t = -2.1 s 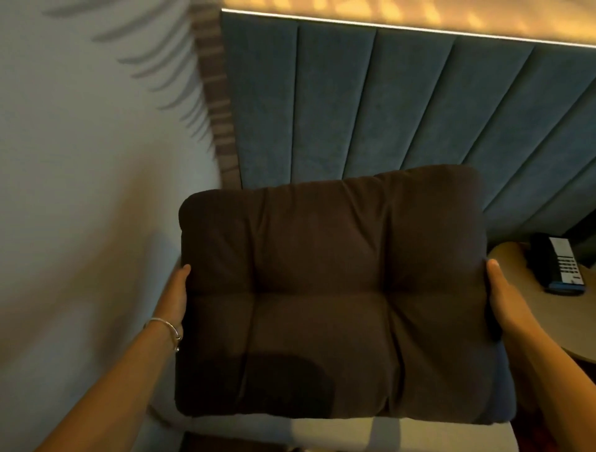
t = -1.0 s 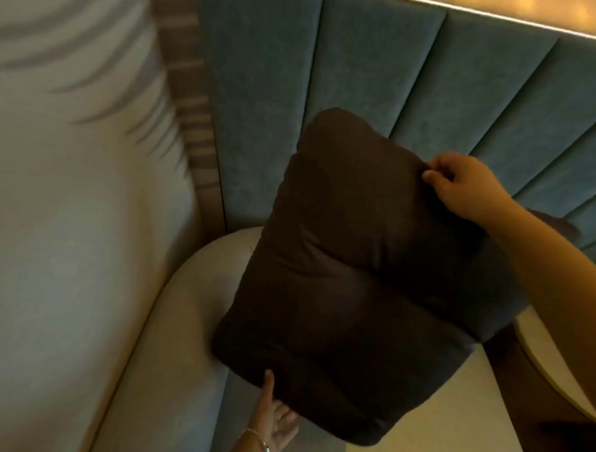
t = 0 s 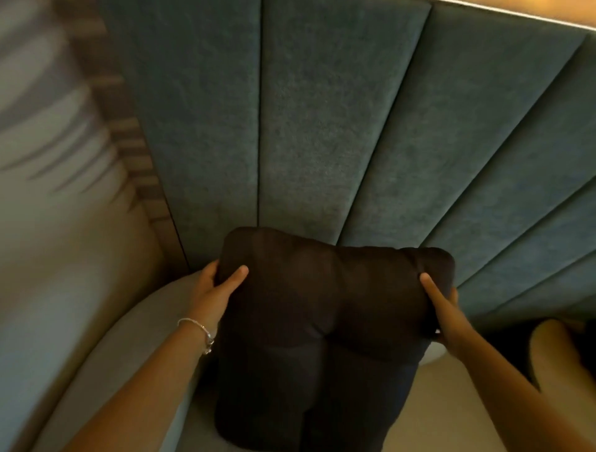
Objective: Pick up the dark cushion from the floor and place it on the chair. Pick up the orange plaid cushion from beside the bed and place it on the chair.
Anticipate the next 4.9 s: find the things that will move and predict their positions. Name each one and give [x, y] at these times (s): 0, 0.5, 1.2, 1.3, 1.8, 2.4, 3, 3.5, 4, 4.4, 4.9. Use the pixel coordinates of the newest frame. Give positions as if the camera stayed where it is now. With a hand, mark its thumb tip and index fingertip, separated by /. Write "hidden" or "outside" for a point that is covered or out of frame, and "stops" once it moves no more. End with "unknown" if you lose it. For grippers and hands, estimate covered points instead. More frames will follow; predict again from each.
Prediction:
dark brown tufted cushion: [324, 345] [284, 346] [295, 341] [295, 340] [294, 343] outside stops
left hand: [249, 264]/[241, 257] [192, 265]/[188, 267] [236, 255]/[234, 227] [250, 261]/[248, 236] [194, 266]/[203, 275] [152, 401]/[178, 392] unknown
right hand: [418, 276]/[433, 274] [366, 274]/[388, 263] [336, 266]/[343, 235] [331, 266]/[336, 240] [409, 284]/[392, 296] [495, 414]/[486, 412] unknown

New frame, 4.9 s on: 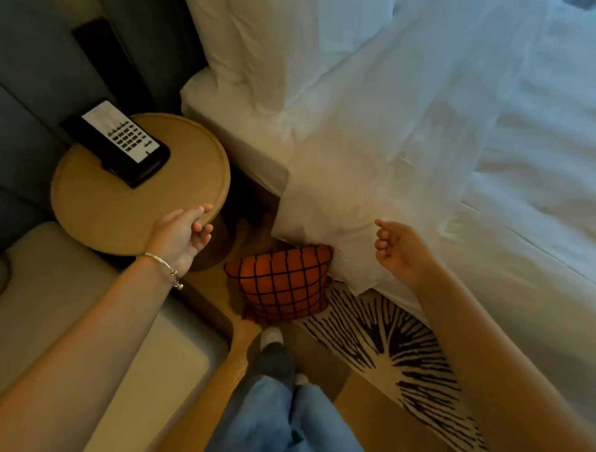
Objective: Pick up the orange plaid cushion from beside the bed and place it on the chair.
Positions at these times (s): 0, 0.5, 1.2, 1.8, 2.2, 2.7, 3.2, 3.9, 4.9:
orange plaid cushion: [282, 282] [282, 282] [281, 275] [283, 291] [288, 277] [264, 217] outside outside outside
left hand: [202, 208]/[211, 206] [227, 248]/[232, 243] [236, 259]/[229, 257] [236, 284]/[234, 283] [233, 270]/[227, 268] [124, 208]/[101, 187] unknown
right hand: [378, 225]/[374, 224] [338, 249]/[335, 249] [320, 245]/[328, 243] [322, 263]/[331, 265] [338, 251]/[342, 254] [378, 174]/[387, 174] [290, 178]/[284, 164] outside outside

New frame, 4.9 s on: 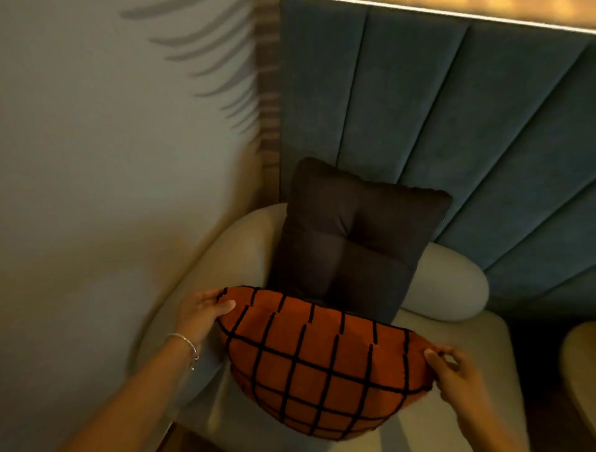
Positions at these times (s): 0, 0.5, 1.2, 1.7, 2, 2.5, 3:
orange plaid cushion: [321, 363] [304, 324] [311, 315] [310, 311] [313, 312] [310, 313] [308, 319]
left hand: [234, 306]/[227, 293] [252, 270]/[248, 270] [262, 255]/[255, 264] [293, 272]/[294, 260] [317, 292]/[324, 278] [255, 251]/[250, 243] [265, 259]/[265, 272]
right hand: [427, 346]/[425, 350] [388, 321]/[388, 319] [367, 297]/[379, 305] [343, 308]/[360, 285] [314, 290]/[317, 272] [402, 299]/[414, 303] [375, 302]/[370, 310]

